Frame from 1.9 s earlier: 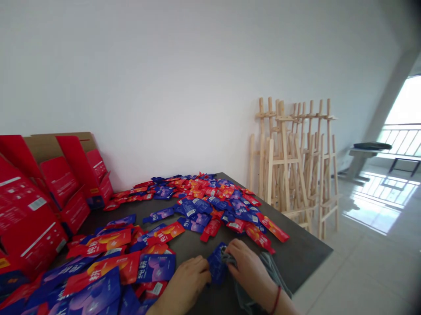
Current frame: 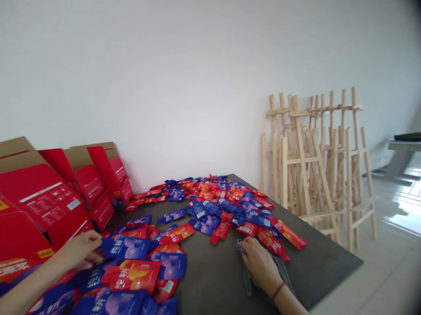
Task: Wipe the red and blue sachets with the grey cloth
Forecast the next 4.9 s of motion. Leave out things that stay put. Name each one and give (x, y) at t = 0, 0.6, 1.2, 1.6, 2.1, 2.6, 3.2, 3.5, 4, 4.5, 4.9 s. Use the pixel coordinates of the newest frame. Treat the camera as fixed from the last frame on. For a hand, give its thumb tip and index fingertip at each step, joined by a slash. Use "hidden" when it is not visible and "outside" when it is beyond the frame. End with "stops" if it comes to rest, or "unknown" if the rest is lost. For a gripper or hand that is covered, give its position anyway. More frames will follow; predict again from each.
grey cloth: (258, 274) (258, 274) (259, 274) (259, 274) (258, 272) (257, 272) (257, 273) (262, 280) (266, 289) (271, 284) (268, 290)
blue sachet: (125, 248) (136, 250) (121, 243) (96, 258) stops
blue sachet: (202, 227) (202, 227) (202, 227) (202, 227) (207, 232) (214, 241) (216, 257) (226, 268) (221, 284) (229, 274) (219, 276)
left hand: (102, 232)/(100, 242) (191, 261)/(187, 243) (168, 255)/(169, 240) (180, 254)/(184, 246) (196, 239)/(200, 236) (202, 252)/(206, 247) (209, 278)/(207, 256) (212, 287)/(215, 253) (220, 294)/(218, 299) (218, 293)/(226, 283) (218, 292)/(222, 291)
right hand: (245, 251)/(238, 248) (245, 252)/(238, 248) (246, 253)/(239, 249) (245, 253)/(238, 250) (245, 251)/(237, 249) (246, 252)/(238, 249) (244, 251)/(238, 244) (250, 258)/(243, 248) (225, 282)/(216, 275) (255, 262)/(248, 257) (228, 284)/(214, 278)

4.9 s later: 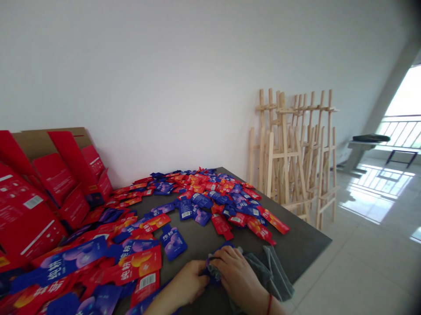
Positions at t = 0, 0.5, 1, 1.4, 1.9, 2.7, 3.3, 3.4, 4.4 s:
grey cloth: (258, 273) (262, 272) (256, 262) (262, 273) (267, 269) (265, 272) (263, 271) (264, 272) (264, 263)
blue sachet: (212, 266) (217, 259) (219, 253) (221, 273) (229, 271) (226, 273) (228, 269) (226, 264) hidden
left hand: (211, 281)/(215, 279) (211, 271)/(212, 270) (207, 266)/(212, 268) (209, 277)/(211, 280) (210, 277)/(211, 281) (209, 278)/(209, 283) (206, 273)/(212, 279) (204, 267)/(210, 271) (186, 251)/(181, 234)
right hand: (221, 272)/(207, 268) (234, 275)/(224, 267) (247, 245)/(243, 241) (233, 266)/(225, 263) (250, 257)/(242, 253) (246, 261)/(235, 255) (248, 256)/(236, 252) stops

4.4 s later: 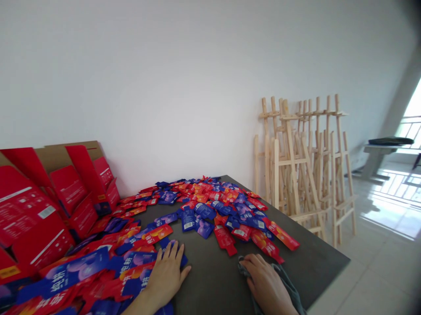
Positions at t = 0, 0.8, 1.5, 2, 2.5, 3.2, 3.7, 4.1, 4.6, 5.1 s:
grey cloth: (271, 283) (271, 281) (271, 291) (272, 300) (266, 302) (274, 302) (274, 301) (275, 299) (270, 298) (252, 300)
blue sachet: (165, 220) (172, 217) (216, 296) (210, 300) (207, 304) (218, 301) (216, 299) (218, 300) (217, 301) (205, 283)
left hand: (188, 265)/(184, 247) (171, 223)/(167, 217) (205, 290)/(204, 285) (194, 307)/(203, 286) (198, 307)/(203, 289) (199, 306)/(206, 286) (199, 307)/(206, 282) (199, 311)/(205, 280) (197, 311)/(205, 282) (201, 298)/(200, 309)
right hand: (253, 278)/(239, 267) (252, 277)/(238, 266) (250, 278)/(237, 267) (236, 300)/(221, 292) (227, 301)/(216, 296) (247, 296)/(231, 286) outside/(233, 309) (247, 292)/(230, 279) (245, 287)/(230, 275) (219, 285)/(206, 281)

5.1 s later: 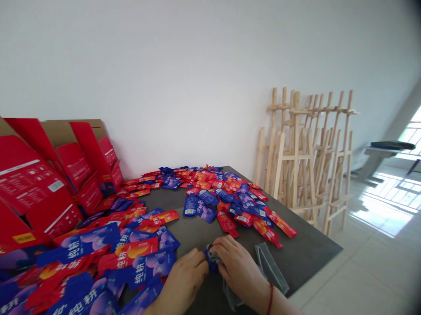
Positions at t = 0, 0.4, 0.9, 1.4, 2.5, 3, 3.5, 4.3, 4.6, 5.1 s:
grey cloth: (253, 275) (249, 276) (253, 272) (246, 265) (250, 259) (249, 257) (249, 256) (251, 261) (252, 261) (249, 258)
blue sachet: (212, 258) (217, 258) (210, 273) (216, 260) (201, 247) hidden hidden hidden hidden hidden
blue sachet: (191, 206) (191, 206) (191, 206) (191, 206) (191, 206) (191, 206) (201, 222) (227, 266) (222, 260) (219, 263)
left hand: (205, 272)/(204, 281) (205, 278)/(207, 287) (202, 278)/(207, 290) (200, 277)/(207, 287) (187, 241)/(192, 243) (158, 211)/(159, 211) unknown
right hand: (223, 261)/(211, 258) (244, 258)/(231, 252) (212, 269)/(207, 269) (238, 243)/(233, 233) (252, 258)/(234, 241) (249, 258)/(234, 243) (250, 258)/(235, 242) (250, 257)/(235, 241) (249, 257)/(235, 241) (248, 260)/(231, 246)

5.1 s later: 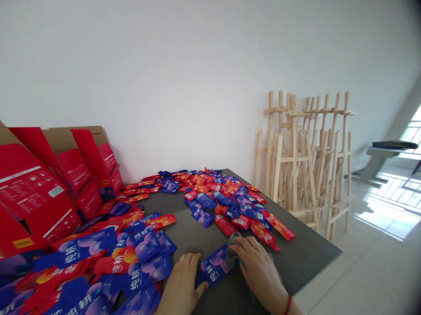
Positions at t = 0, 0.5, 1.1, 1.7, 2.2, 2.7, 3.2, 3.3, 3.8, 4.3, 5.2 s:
grey cloth: (247, 262) (260, 266) (254, 267) (253, 268) (255, 255) (257, 271) (258, 271) (256, 274) (266, 266) (253, 276) (257, 270)
blue sachet: (216, 267) (213, 265) (209, 267) (206, 265) (216, 270) (213, 283) (212, 282) (209, 278) (220, 280) (203, 279) (208, 282)
left hand: (202, 284)/(202, 258) (199, 282)/(201, 274) (198, 283)/(202, 274) (197, 275)/(200, 274) (195, 267)/(201, 274) (205, 283)/(205, 291) (195, 284)/(206, 289) (195, 285)/(205, 290) (195, 284)/(205, 292) (196, 286)/(205, 293) (195, 284)/(202, 289)
right hand: (246, 264)/(229, 250) (250, 273)/(231, 256) (236, 265)/(219, 256) (230, 282)/(210, 272) (260, 254)/(245, 236) (226, 273)/(217, 271) (234, 272)/(222, 265) (219, 286)/(214, 283) (248, 268)/(237, 264) (211, 288)/(210, 286) (228, 284)/(223, 278)

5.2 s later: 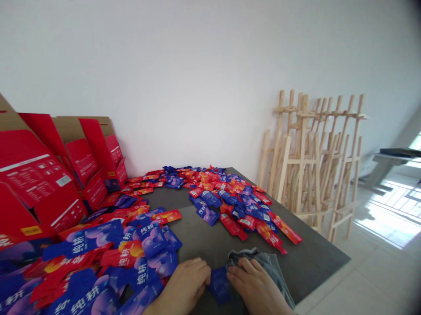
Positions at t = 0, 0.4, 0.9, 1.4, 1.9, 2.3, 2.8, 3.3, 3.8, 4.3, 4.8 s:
grey cloth: (263, 271) (257, 278) (279, 267) (277, 266) (277, 267) (276, 265) (277, 265) (276, 266) (263, 265) (260, 265) (267, 263)
blue sachet: (220, 283) (225, 282) (233, 279) (178, 254) (177, 263) (169, 264) stops
blue sachet: (209, 215) (209, 215) (209, 215) (209, 215) (209, 215) (210, 215) (218, 232) (224, 247) (223, 260) (222, 260) (229, 259)
left hand: (200, 282)/(208, 287) (200, 282)/(207, 288) (200, 277)/(205, 281) (165, 238)/(155, 244) (162, 257)/(168, 245) (199, 224)/(205, 221) (217, 234)/(217, 231) (213, 259)/(213, 234) (216, 275)/(222, 239) (211, 273)/(221, 241) (213, 270)/(225, 246)
right hand: (233, 284)/(228, 278) (214, 287)/(214, 284) (265, 268)/(253, 258) (264, 266)/(252, 256) (265, 267)/(252, 256) (266, 268)/(252, 257) (269, 268)/(253, 257) (269, 268)/(253, 257) (249, 264)/(232, 251) (239, 261)/(228, 254) (257, 261)/(240, 248)

